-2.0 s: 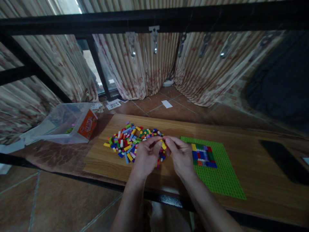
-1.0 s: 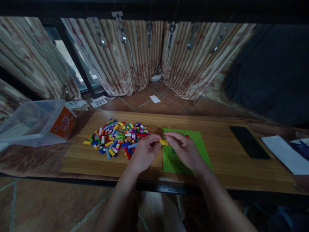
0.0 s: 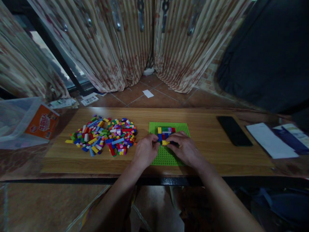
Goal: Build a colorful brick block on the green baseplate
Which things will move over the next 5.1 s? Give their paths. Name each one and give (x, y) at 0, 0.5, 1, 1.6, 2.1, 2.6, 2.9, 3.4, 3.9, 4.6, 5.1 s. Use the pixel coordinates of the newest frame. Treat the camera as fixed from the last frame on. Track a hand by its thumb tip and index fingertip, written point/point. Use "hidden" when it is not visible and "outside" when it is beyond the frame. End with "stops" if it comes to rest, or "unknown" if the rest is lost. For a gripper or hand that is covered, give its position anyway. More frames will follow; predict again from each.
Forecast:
left hand: (157, 144)/(159, 141) (160, 140)/(156, 135) (163, 141)/(157, 136) (162, 141)/(158, 136) (148, 128)/(149, 129) (104, 120)/(107, 121) (91, 122)/(93, 123) (74, 128)/(73, 127) (61, 133)/(58, 132) (52, 135)/(48, 135) (40, 138)/(37, 139)
right hand: (168, 145)/(165, 143) (174, 137)/(174, 140) (170, 140)/(177, 144) (168, 141)/(176, 144) (174, 135)/(179, 143) (165, 134)/(168, 142) (149, 143)/(153, 148) (136, 145)/(139, 147) (121, 155)/(121, 154) (120, 144)/(121, 142) (120, 138)/(123, 137)

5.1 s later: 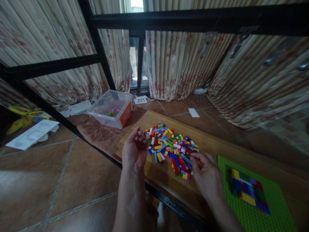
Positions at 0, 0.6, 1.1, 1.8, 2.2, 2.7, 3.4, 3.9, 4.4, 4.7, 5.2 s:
small light blue brick: hidden (164, 139) (166, 141) (244, 189) (256, 193) (253, 194) (256, 195) (254, 195) stops
left hand: (140, 129)/(139, 129) (136, 129)/(134, 129) (137, 129)/(135, 128) (186, 140)/(185, 140) (228, 179)/(231, 180) (232, 184)/(235, 185) (233, 184)/(235, 189) (232, 184)/(234, 189) (232, 179)/(236, 180) (236, 181)/(235, 171) (239, 176)/(233, 163)
right hand: (191, 157)/(190, 156) (165, 141)/(162, 136) (167, 143)/(162, 138) (232, 190)/(228, 180) (242, 193)/(238, 176) (272, 200)/(268, 191) (247, 194)/(264, 184) (247, 192)/(263, 183) (282, 195)/(278, 187) (275, 190)/(266, 181) (300, 199)/(281, 189)

